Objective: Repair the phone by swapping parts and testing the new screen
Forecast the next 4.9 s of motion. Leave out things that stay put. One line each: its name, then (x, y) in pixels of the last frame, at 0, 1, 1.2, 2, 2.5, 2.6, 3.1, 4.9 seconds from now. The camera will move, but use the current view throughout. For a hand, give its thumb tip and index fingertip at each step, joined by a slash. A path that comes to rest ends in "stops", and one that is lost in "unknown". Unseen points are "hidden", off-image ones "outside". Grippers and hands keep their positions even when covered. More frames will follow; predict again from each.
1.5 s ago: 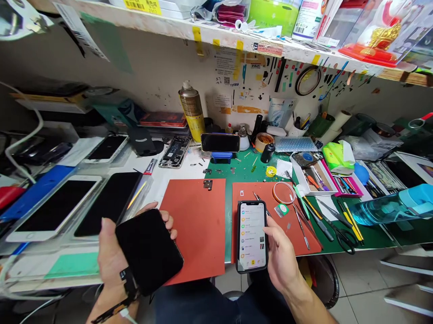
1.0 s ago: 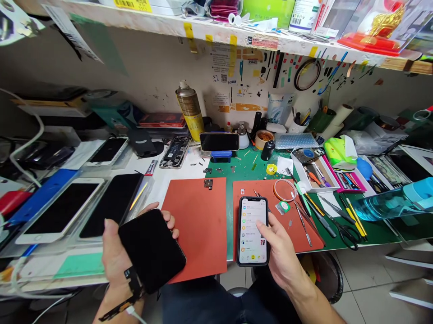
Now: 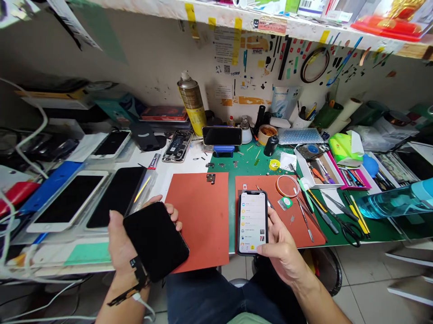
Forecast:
smartphone in thick black case: (252, 222) (253, 222) (253, 223) (254, 223) (254, 222) (254, 222) (255, 222) (343, 179)
right hand: (257, 251)/(257, 206) (252, 259)/(261, 204) (253, 260)/(261, 204) (260, 246)/(261, 206) (259, 249)/(262, 205) (258, 247)/(261, 204) (257, 254)/(262, 204) (354, 166)/(350, 169)

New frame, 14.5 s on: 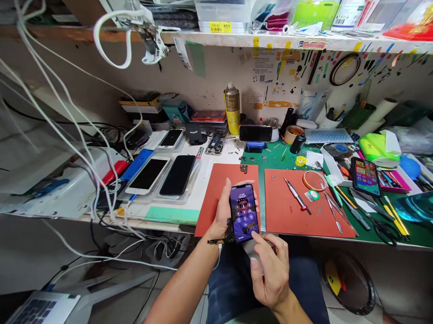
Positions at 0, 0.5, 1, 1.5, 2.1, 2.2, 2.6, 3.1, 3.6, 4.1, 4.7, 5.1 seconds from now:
smartphone with dangling flex cable: (244, 212) (244, 213) (244, 213) (243, 213) (243, 213) (243, 213) (243, 214) (241, 213) (238, 205) (235, 203) stops
left hand: (230, 178)/(251, 180) (231, 178)/(252, 181) (231, 178)/(252, 180) (229, 178)/(253, 182) (229, 179)/(252, 181) (229, 179)/(252, 181) (228, 179)/(252, 182) (228, 179)/(248, 180) (221, 174)/(243, 175) (216, 174)/(239, 173) stops
right hand: (260, 260)/(253, 250) (253, 248)/(249, 234) (245, 254)/(240, 239) (251, 243)/(245, 230) (249, 240)/(243, 229) (250, 241)/(243, 229) (265, 251)/(259, 249) (284, 244)/(281, 247) (280, 213)/(277, 218) (259, 249)/(250, 243) (263, 240)/(255, 240) (259, 240)/(250, 241)

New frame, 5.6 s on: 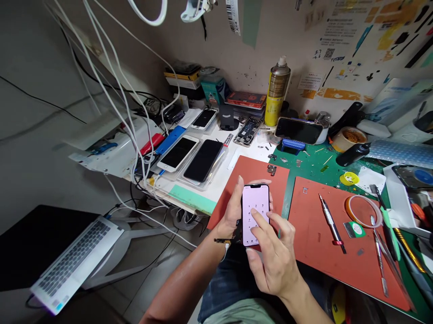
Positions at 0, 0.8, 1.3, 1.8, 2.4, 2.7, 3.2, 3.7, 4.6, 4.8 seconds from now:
right hand: (255, 248)/(250, 232) (269, 254)/(259, 243) (264, 256)/(255, 245) (263, 254)/(254, 244) (260, 239)/(254, 224) (264, 243)/(257, 232) (264, 250)/(256, 242) (272, 271)/(263, 264) (273, 264)/(269, 266) (275, 266)/(268, 264)

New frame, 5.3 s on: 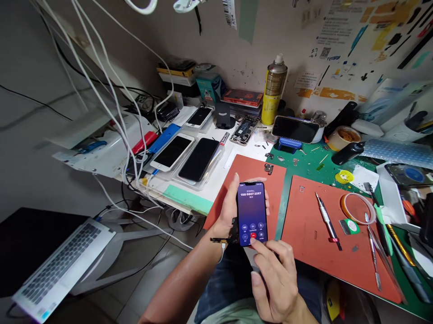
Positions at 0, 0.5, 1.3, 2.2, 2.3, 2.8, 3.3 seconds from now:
smartphone with dangling flex cable: (252, 213) (252, 214) (225, 227) (200, 230) (199, 230) (184, 249) (218, 227)
slim black smartphone: (200, 159) (200, 159) (200, 159) (196, 165) (196, 165) (221, 158) (282, 218)
left hand: (238, 174)/(264, 179) (237, 174)/(263, 179) (216, 186)/(242, 190) (190, 194)/(217, 199) (189, 194)/(217, 199) (177, 202)/(205, 206) (206, 182)/(234, 186)
right hand: (262, 272)/(252, 264) (258, 268)/(250, 257) (275, 193)/(278, 212) (185, 154)/(210, 139) (180, 158)/(206, 141) (204, 154)/(228, 143) (301, 219)/(287, 204)

